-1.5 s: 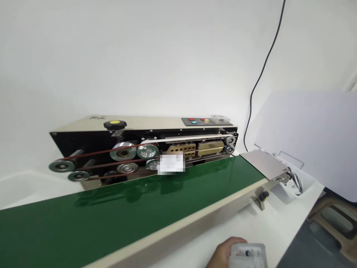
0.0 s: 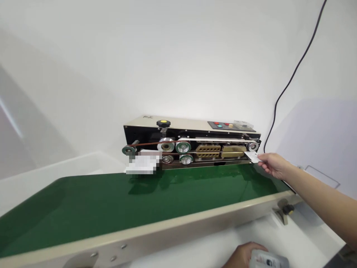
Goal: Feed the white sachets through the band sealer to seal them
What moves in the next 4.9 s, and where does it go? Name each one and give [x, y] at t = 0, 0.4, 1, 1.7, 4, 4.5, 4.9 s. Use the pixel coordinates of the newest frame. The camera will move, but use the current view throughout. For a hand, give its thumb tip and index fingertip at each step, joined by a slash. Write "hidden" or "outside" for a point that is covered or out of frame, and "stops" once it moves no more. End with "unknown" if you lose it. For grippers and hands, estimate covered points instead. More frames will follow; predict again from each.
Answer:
white printed sachet: hidden hidden [277, 260] [284, 262] [248, 157] [236, 159] [236, 159]

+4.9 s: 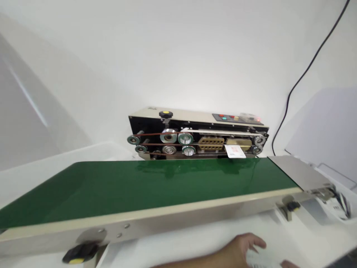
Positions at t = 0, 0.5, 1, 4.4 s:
white printed sachet: hidden [282, 263] [319, 240] [217, 149]
white printed sachet: [261, 261] outside outside [298, 248]

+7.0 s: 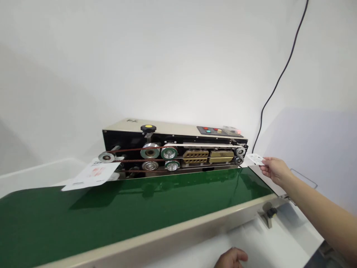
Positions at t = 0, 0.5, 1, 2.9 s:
white printed sachet: [255, 159] [248, 159] [240, 160] [165, 165]
right hand: [262, 161]/[263, 158] [253, 162]/[257, 159] [245, 163]/[243, 160] [307, 198]/[307, 190]

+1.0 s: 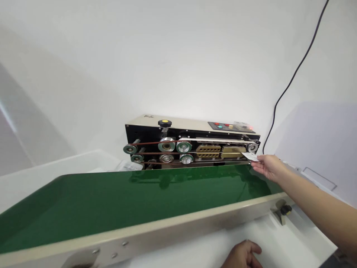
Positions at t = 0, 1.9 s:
white printed sachet: [250, 156] [177, 158]
right hand: [257, 158]/[255, 156] [324, 198]/[323, 190]

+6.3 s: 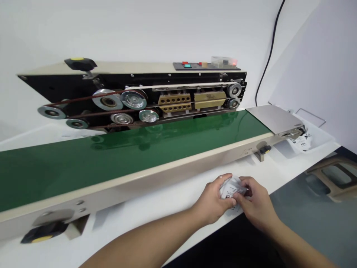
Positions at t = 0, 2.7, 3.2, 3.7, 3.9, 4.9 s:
stack of white sachets: [232, 191] hidden hidden [232, 182] [234, 188] [228, 190]
white printed sachet: hidden [244, 99] [235, 100] [212, 100] stops
right hand: [237, 193]/[239, 188] [260, 102]/[258, 107] [248, 104]/[246, 107] [244, 115]/[244, 110] [248, 167]/[249, 160] unknown

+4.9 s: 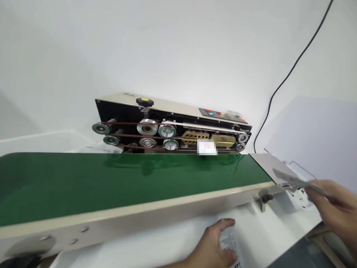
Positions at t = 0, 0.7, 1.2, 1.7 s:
stack of white sachets: [229, 246] [229, 238] [228, 238] [232, 257]
white printed sachet: hidden [246, 148] [233, 150] [233, 150]

